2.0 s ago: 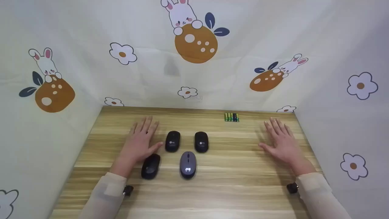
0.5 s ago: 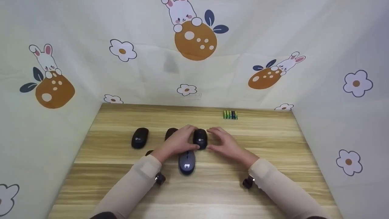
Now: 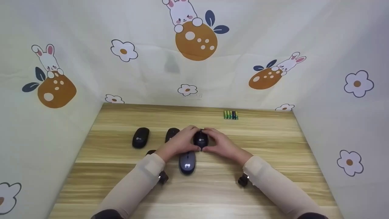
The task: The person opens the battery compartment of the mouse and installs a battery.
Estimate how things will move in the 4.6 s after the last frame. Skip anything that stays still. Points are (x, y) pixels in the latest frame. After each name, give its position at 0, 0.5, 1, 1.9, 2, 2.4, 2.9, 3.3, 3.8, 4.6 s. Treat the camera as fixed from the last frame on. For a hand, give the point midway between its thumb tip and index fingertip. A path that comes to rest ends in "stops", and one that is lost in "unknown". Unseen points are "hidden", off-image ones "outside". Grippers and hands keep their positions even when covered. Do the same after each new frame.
black wireless mouse: (201, 139) (201, 140) (204, 136) (208, 135) (209, 135) (207, 143) (208, 143) stops
left hand: (198, 141) (199, 142) (202, 138) (205, 137) stops
right hand: (200, 141) (200, 142) (204, 138) (208, 136) stops

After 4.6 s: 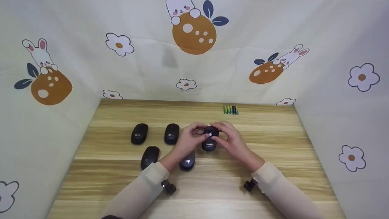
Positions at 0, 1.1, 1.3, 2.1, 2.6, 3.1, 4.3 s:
black mouse battery cover: (212, 130) (228, 125) (234, 124) (240, 121) stops
right hand: (209, 133) (225, 126) (230, 125) (236, 122) (236, 124) (238, 118) (234, 112)

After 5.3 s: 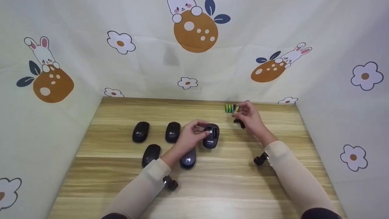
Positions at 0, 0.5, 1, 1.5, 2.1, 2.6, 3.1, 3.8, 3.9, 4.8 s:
green and yellow battery: (236, 111) (226, 121) (218, 130) (216, 132) (215, 132) (216, 132) (216, 129) (217, 128) stops
right hand: (233, 112) (224, 121) (216, 127) (213, 130) (212, 131) (214, 131) (213, 131) (214, 130) stops

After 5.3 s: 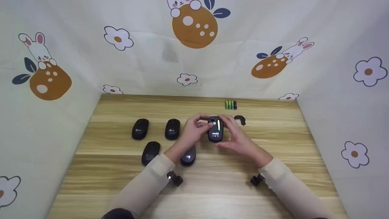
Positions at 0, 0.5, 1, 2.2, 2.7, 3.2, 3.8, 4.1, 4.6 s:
black wireless mouse: (216, 129) (220, 127) (225, 123) (229, 120) stops
green and yellow battery: (219, 125) (223, 123) (228, 120) (232, 116) stops
left hand: (210, 123) (215, 127) (220, 125) (226, 121) (226, 121) (226, 122) (225, 120) (221, 121) (199, 133)
right hand: (214, 131) (219, 128) (223, 125) (227, 122) (227, 122) (227, 123) (229, 122) (228, 123) (215, 138)

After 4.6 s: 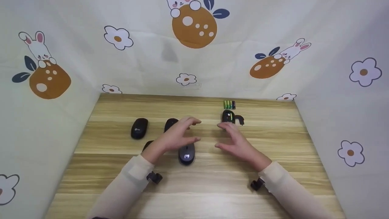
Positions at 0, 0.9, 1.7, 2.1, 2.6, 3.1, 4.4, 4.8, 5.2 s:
gray and black wireless mouse: (187, 153) (187, 153) (187, 152) (190, 148) (201, 138) (208, 132) (213, 128) (214, 128) (212, 131)
left hand: (198, 132) (184, 151) (184, 154) (188, 149) (198, 140) (205, 134) (210, 130) stops
right hand: (214, 137) (191, 152) (186, 154) (189, 149) (201, 140) (208, 136) (213, 130) (215, 127) (214, 127)

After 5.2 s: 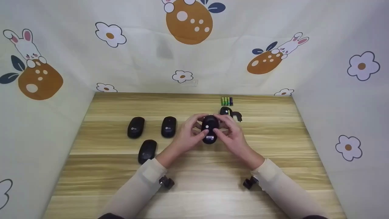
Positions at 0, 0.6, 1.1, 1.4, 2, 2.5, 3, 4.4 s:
black arched battery cover: (211, 120) (211, 123) (212, 124) (212, 125) (211, 125) (212, 125) (212, 126) (245, 112)
right hand: (211, 124) (210, 127) (209, 129) (209, 129) (209, 129) (209, 129) (211, 128) (244, 112)

